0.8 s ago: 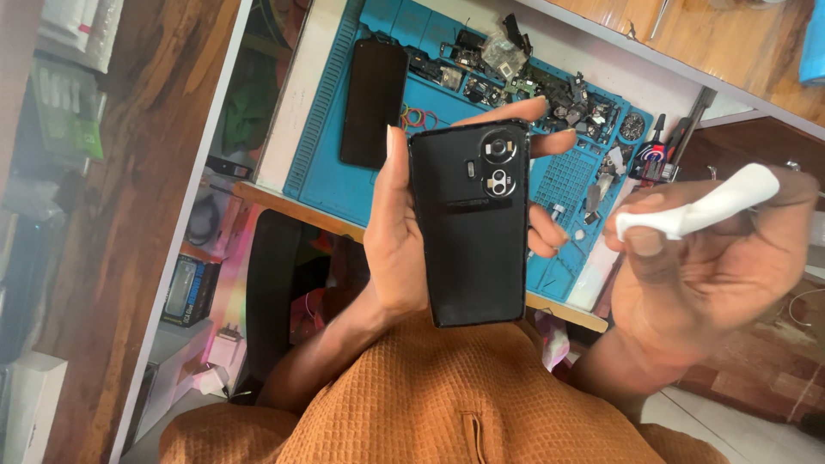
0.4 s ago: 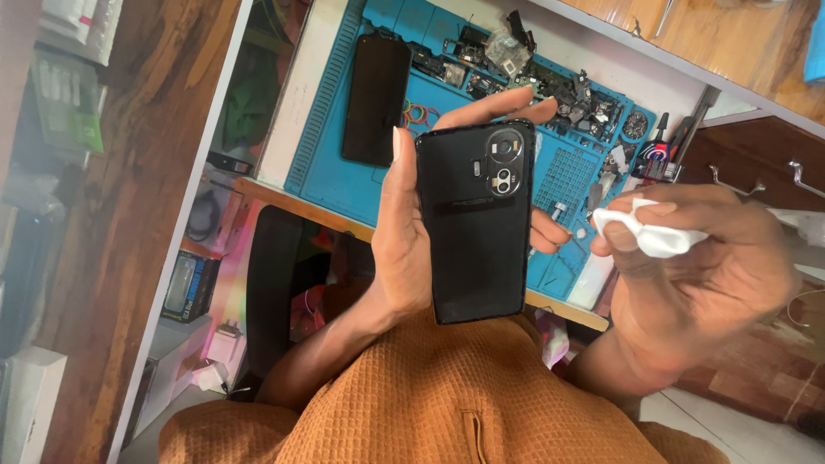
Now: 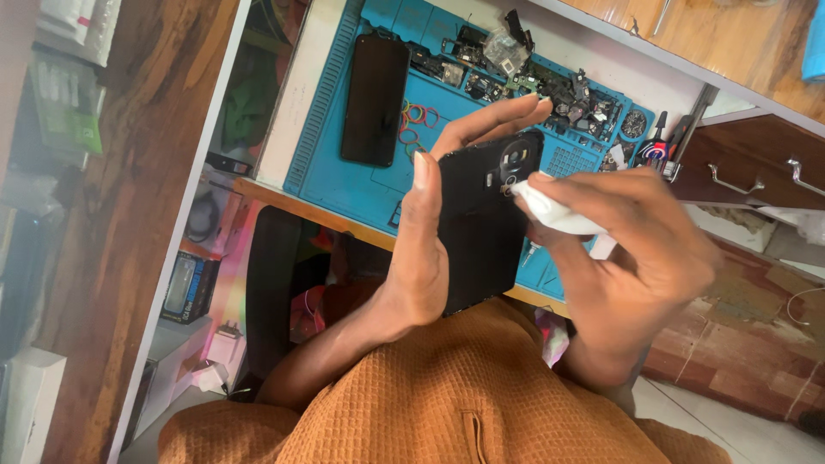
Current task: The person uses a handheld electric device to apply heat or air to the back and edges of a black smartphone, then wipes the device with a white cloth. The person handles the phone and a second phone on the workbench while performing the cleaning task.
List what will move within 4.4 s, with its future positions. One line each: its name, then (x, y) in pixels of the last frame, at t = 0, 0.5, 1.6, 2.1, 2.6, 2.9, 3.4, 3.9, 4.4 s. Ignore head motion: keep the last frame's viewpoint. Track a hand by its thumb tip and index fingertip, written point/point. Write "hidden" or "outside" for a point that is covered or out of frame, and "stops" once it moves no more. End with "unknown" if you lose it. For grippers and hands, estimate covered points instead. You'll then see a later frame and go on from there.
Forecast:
black smartphone with exposed rear cameras: (485, 222) (476, 215) (469, 214) (467, 219) (485, 224) (478, 224) (479, 216) (483, 227) (504, 204)
white cloth: (552, 210) (517, 218) (559, 244) (606, 228) (555, 206) (527, 210) (527, 221) (521, 234) (524, 219)
left hand: (410, 160)/(513, 112) (413, 177)/(509, 121) (398, 190)/(496, 115) (378, 164)/(495, 115) (430, 210)/(517, 134) (433, 208)/(504, 134) (449, 236)/(499, 143) (458, 266)/(499, 149) (482, 245)/(511, 140)
right hand: (529, 204)/(551, 179) (501, 214)/(515, 186) (549, 238)/(576, 217) (625, 218)/(621, 219) (531, 189)/(556, 168) (507, 196)/(530, 174) (516, 212)/(528, 183) (516, 207)/(528, 186) (520, 206)/(530, 175)

